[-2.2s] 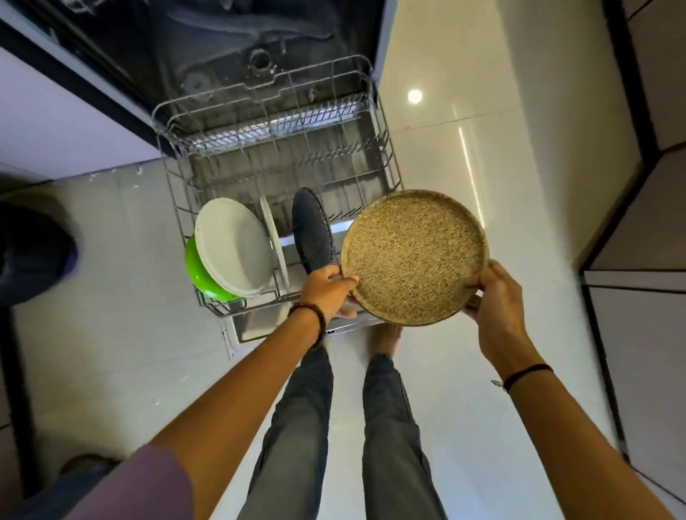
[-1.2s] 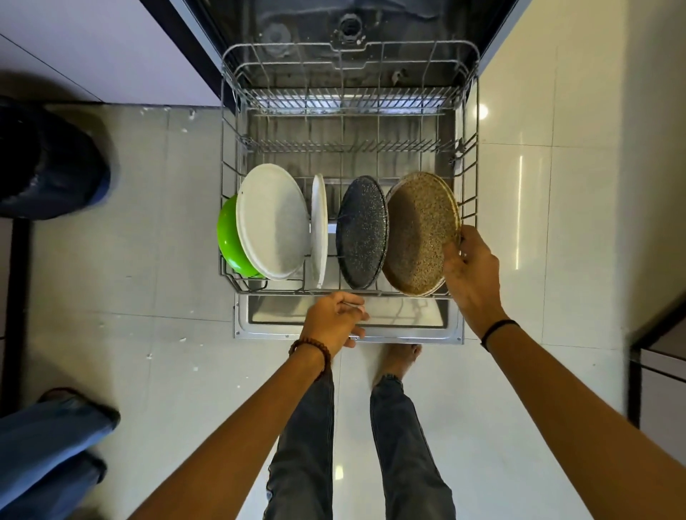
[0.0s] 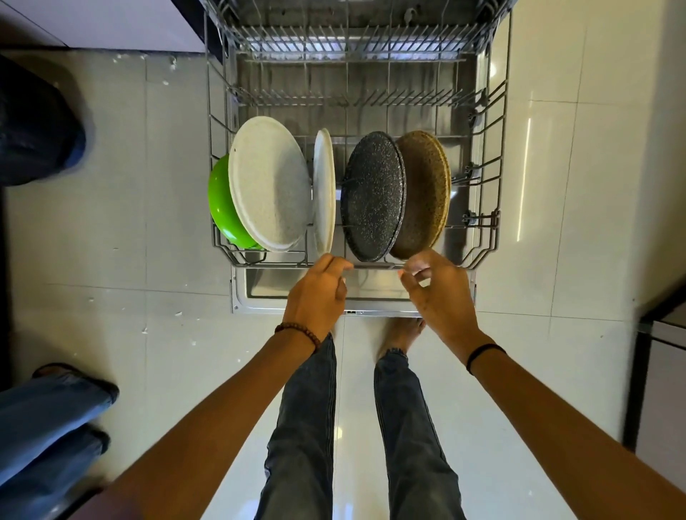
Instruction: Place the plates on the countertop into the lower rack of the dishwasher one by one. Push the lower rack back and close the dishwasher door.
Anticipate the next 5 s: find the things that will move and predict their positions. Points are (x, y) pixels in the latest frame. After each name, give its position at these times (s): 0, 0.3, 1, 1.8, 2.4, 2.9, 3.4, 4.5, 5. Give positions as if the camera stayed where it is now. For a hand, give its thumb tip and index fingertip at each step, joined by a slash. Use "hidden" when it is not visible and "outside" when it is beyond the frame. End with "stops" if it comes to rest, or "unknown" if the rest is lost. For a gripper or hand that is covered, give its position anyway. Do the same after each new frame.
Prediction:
lower wire dishwasher rack: (354, 129) (353, 133) (351, 84) outside outside outside outside (349, 4) hidden
left hand: (338, 276)/(349, 265) (336, 271)/(347, 257) (335, 220)/(346, 206) (336, 108)/(340, 102) (322, 46)/(325, 35) (334, 51)/outside outside (325, 242)/(322, 213) (315, 297)/(307, 312)
right hand: (402, 269)/(409, 263) (382, 266)/(387, 257) (388, 211)/(395, 212) (398, 119)/(392, 113) (397, 43)/(394, 25) (406, 26)/outside outside (367, 241)/(370, 230) (378, 314)/(373, 334)

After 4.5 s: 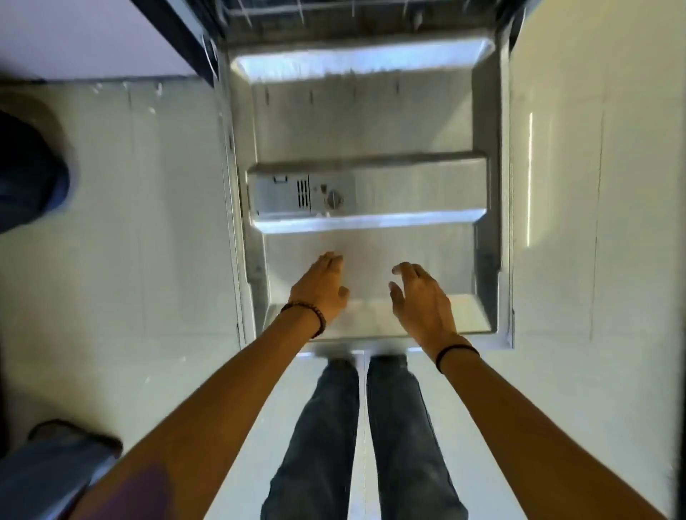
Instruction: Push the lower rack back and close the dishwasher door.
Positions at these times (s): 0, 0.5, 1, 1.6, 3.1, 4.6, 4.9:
stainless steel dishwasher door: (370, 198) (371, 225) (368, 245) (376, 221) outside hidden hidden
left hand: (344, 286)/(338, 251) (335, 343)/(326, 356) (318, 335)/(322, 335) (303, 367)/(310, 369) unknown
right hand: (393, 281)/(395, 266) (408, 358)/(404, 381) (416, 333)/(416, 335) (463, 367)/(446, 367) unknown

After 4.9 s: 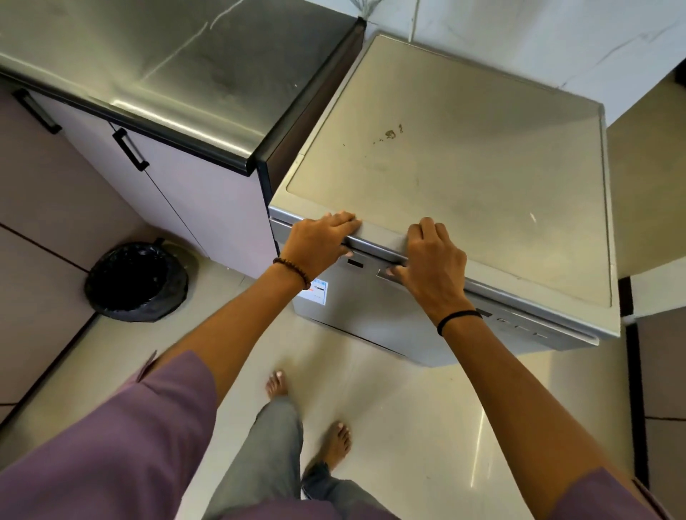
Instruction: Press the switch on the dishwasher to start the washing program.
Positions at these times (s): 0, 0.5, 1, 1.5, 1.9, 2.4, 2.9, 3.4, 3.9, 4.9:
stainless steel dishwasher door: (399, 313) (430, 314) stops
left hand: (343, 266)/(351, 234) (330, 124)/(338, 105) outside outside outside outside (323, 149)/(335, 119) (293, 252)/(311, 192) (308, 233)/(335, 196) (308, 234)/(332, 198)
right hand: (391, 277)/(417, 250) (344, 137)/(356, 137) outside outside outside outside (322, 157)/(335, 133) (298, 275)/(311, 242) (279, 268)/(299, 249) (274, 266)/(286, 263)

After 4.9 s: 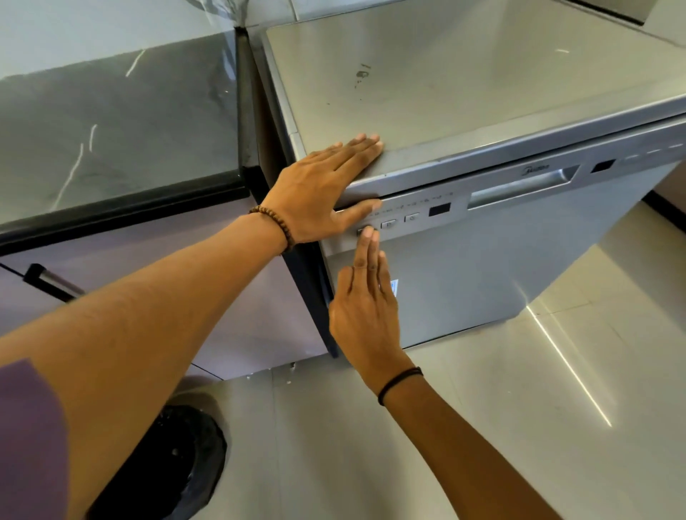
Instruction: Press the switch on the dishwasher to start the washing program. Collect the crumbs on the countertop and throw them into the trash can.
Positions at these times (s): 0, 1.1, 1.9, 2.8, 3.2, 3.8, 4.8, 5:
left hand: (378, 199)/(377, 137) (378, 203)/(383, 139) (372, 206)/(385, 147) outside outside outside outside outside
right hand: (341, 292)/(352, 277) (351, 295)/(364, 274) (373, 268)/(379, 257) outside outside outside outside outside

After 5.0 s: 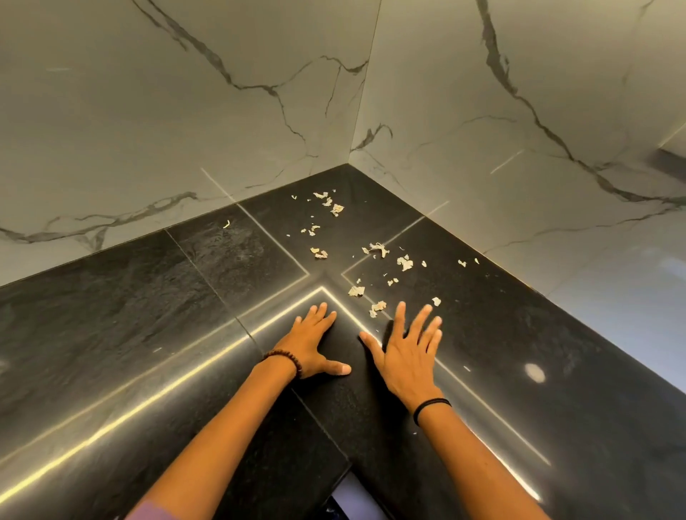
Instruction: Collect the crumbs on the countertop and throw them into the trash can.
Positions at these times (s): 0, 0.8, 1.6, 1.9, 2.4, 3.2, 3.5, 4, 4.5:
pale flaky crumbs: (364, 252) (364, 252) (372, 255) (360, 255) (329, 251) (329, 263) (329, 267) (326, 262) (328, 259)
left hand: (350, 369)/(333, 308) (368, 306)/(352, 264) (369, 286)/(357, 251) (366, 279)/(354, 249) (309, 240)/(282, 218) (309, 240)/(289, 219) (308, 239)/(289, 220) (303, 236)/(287, 220) (253, 222)/(237, 212)
right hand: (367, 331)/(407, 305) (419, 276)/(442, 263) (419, 259)/(426, 249) (390, 256)/(397, 239) (358, 246)/(356, 228) (321, 195)/(318, 196) (307, 196)/(310, 187) (289, 214)/(284, 200) (332, 227)/(328, 209)

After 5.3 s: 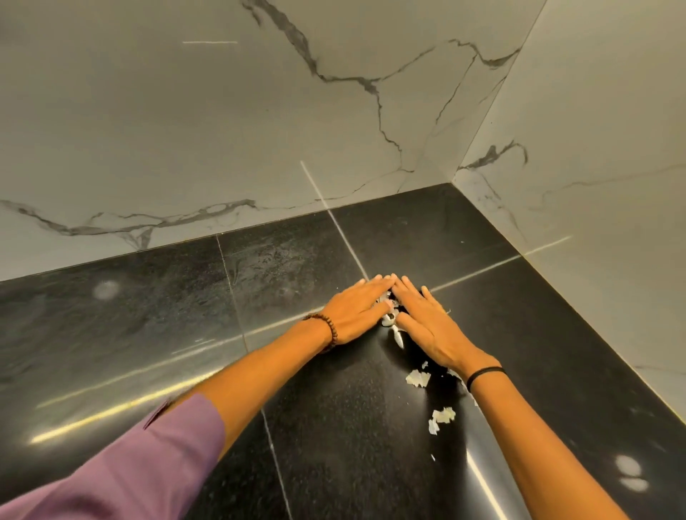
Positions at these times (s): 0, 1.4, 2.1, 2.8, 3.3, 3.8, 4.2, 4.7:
pale flaky crumbs: (394, 322) (423, 398) (405, 486) outside outside outside outside outside
left hand: (390, 298)/(392, 271) (430, 372)/(421, 324) (420, 506)/(417, 432) outside/(384, 492) outside/(380, 484) outside/(358, 461) outside/(362, 486) outside
right hand: (394, 312)/(391, 279) (425, 379)/(424, 332) (408, 515)/(412, 437) outside outside/(407, 495) (393, 481)/(374, 417) outside/(373, 504) outside

